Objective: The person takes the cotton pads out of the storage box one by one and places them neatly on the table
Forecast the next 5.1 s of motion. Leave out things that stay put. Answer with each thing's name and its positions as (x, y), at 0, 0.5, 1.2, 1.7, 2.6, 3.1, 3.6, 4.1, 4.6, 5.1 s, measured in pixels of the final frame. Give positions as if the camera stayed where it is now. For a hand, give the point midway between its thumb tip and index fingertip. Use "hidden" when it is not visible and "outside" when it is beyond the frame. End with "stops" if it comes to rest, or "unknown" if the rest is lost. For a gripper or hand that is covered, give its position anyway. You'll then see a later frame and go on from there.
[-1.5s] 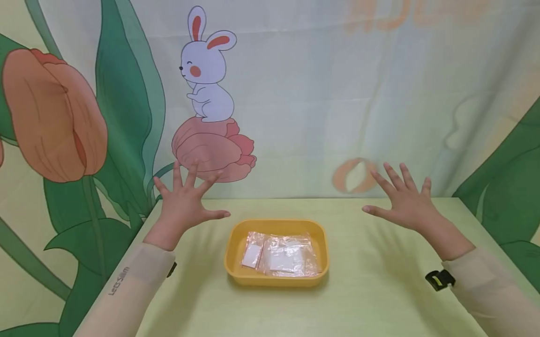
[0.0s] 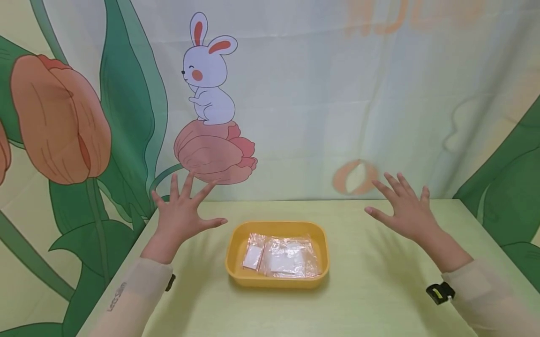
left hand: (219, 197) (218, 202) (216, 209) (212, 213) (218, 223) (223, 226) (228, 227) stops
right hand: (353, 192) (352, 200) (349, 209) (346, 214) (330, 221) (322, 220) (312, 219) (302, 218) (292, 216) (284, 218)

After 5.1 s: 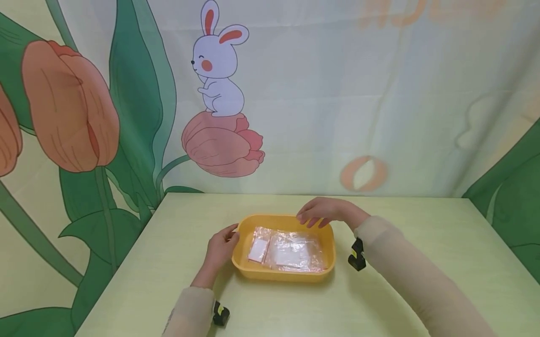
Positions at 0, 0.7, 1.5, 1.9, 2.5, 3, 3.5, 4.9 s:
small clear zip bag with white cotton pad: (293, 253) (293, 253) (290, 253) (290, 253) (292, 254) (290, 253) (289, 252) (283, 235)
right hand: (290, 214) (284, 223) (284, 231) (283, 232) (282, 237) (280, 238) (279, 236) (278, 214)

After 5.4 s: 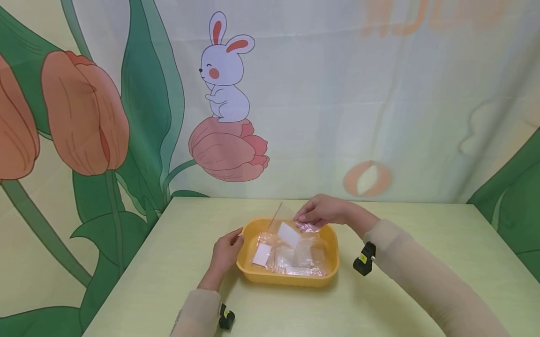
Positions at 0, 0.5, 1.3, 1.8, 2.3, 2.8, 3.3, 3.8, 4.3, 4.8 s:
small clear zip bag with white cotton pad: (292, 236) (302, 236) (318, 236) (337, 236) (355, 238) (370, 240) (379, 249) (385, 256) stops
right hand: (288, 215) (300, 214) (317, 219) (335, 222) (352, 225) (363, 229) (370, 236) (374, 241) (375, 245) (377, 248)

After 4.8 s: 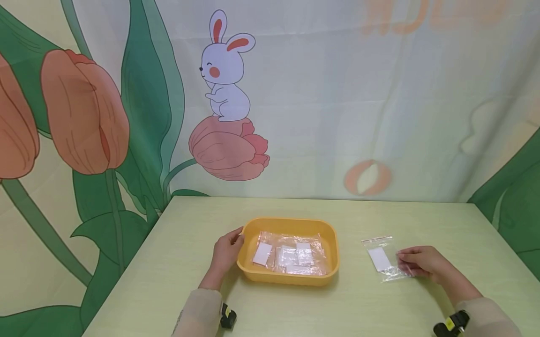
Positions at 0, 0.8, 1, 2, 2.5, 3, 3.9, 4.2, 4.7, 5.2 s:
right hand: (377, 247) (379, 250) (380, 251) (382, 246) (380, 231) (369, 220) (337, 207) (327, 204) (317, 203) (306, 205)

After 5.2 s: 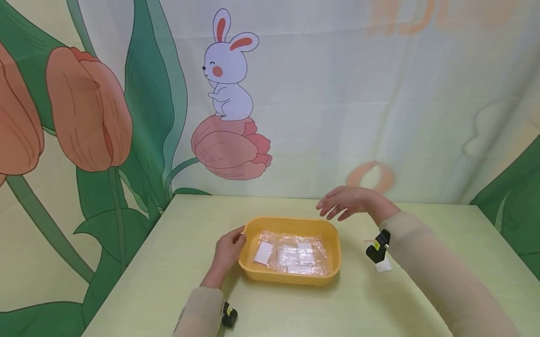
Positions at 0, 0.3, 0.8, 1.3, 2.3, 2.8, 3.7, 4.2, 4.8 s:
right hand: (307, 205) (302, 207) (291, 216) (286, 225) (287, 237) (288, 242) (286, 237) (283, 229) (284, 221)

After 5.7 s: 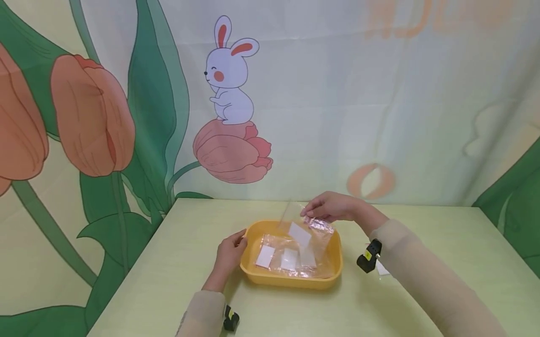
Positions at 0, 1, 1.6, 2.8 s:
larger clear zip bag with white cotton pad: (305, 236) (339, 227) (368, 236) (406, 252)
right hand: (296, 211) (328, 207) (354, 217) (390, 233)

